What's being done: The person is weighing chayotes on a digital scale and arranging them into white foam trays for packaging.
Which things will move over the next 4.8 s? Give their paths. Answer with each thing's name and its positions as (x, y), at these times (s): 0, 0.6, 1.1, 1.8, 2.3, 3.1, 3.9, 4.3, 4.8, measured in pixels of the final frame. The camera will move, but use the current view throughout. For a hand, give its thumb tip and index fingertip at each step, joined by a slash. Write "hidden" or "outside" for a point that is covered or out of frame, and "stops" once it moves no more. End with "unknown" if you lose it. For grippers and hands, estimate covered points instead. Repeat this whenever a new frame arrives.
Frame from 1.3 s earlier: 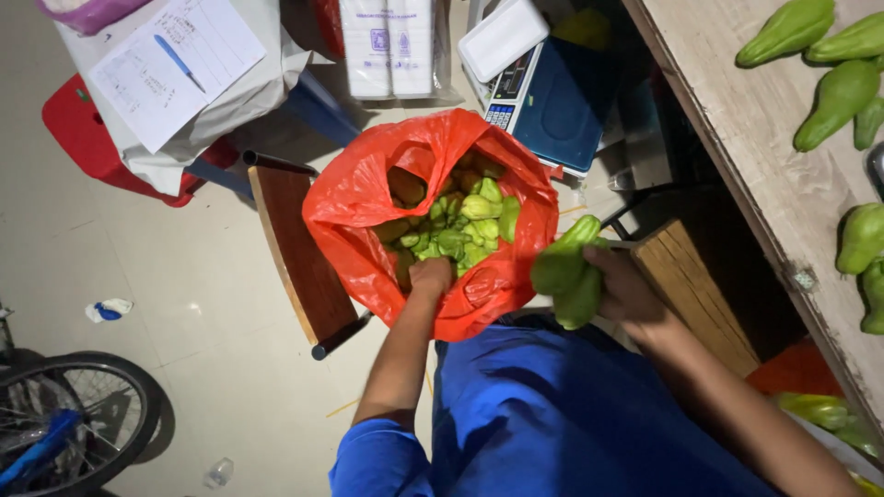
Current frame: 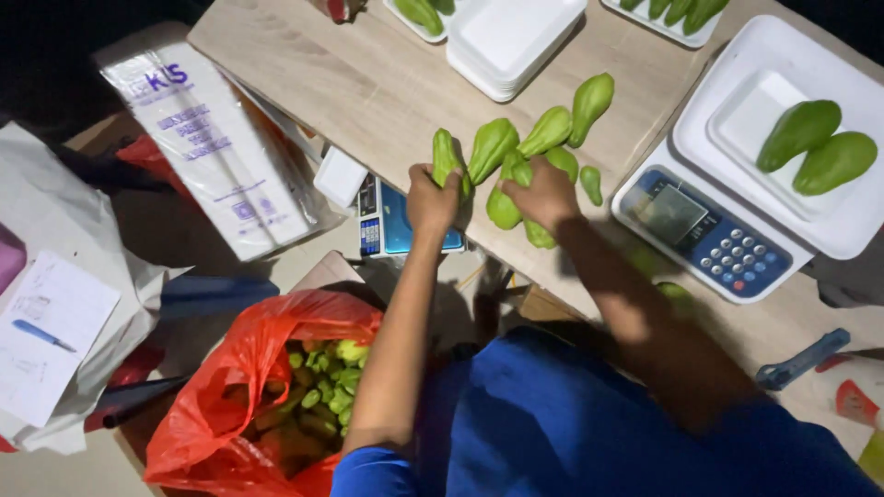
pair of large green chayotes: (519, 207) (536, 197) stops
plump green chayote: (561, 164) (574, 177) (550, 169) (545, 155) stops
handful of green chayotes: hidden hidden hidden hidden (403, 399) hidden hidden (383, 420) (374, 418)
left hand: (458, 169)/(432, 169) (452, 157)/(433, 159) (455, 170)/(427, 157) (295, 408)/(306, 404) (338, 397)/(339, 385) (332, 394)/(338, 387) (330, 388)/(334, 390) (320, 399)/(321, 399) (384, 412)/(369, 411)
right hand: (500, 183)/(524, 169) (533, 133)/(558, 117) (520, 127)/(548, 106) (396, 289)/(374, 283) (383, 484)/(378, 457) (375, 432)/(371, 416) (368, 391)/(354, 383) (375, 395)/(358, 388) (367, 403)/(355, 394)

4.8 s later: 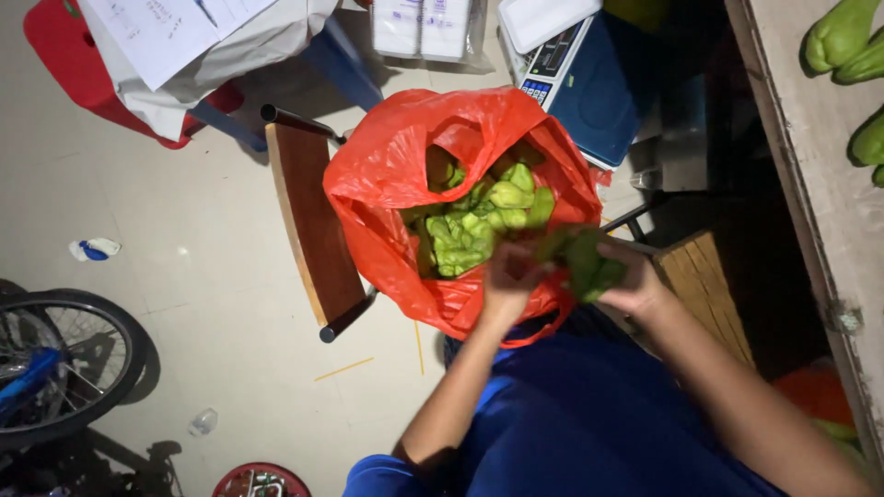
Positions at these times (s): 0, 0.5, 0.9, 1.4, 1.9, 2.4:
handful of green chayotes: (581, 262) (605, 281) (619, 267) (667, 276) outside outside
pair of small green chayotes: hidden hidden hidden (520, 231) (766, 249) outside
left hand: (550, 265)/(531, 256) (459, 232)/(450, 220) (472, 225)/(462, 217) (503, 216)/(516, 204) (755, 212)/(790, 193) outside
right hand: (590, 242)/(565, 228) (624, 276)/(587, 253) (639, 261)/(603, 237) (699, 273)/(661, 240) outside outside

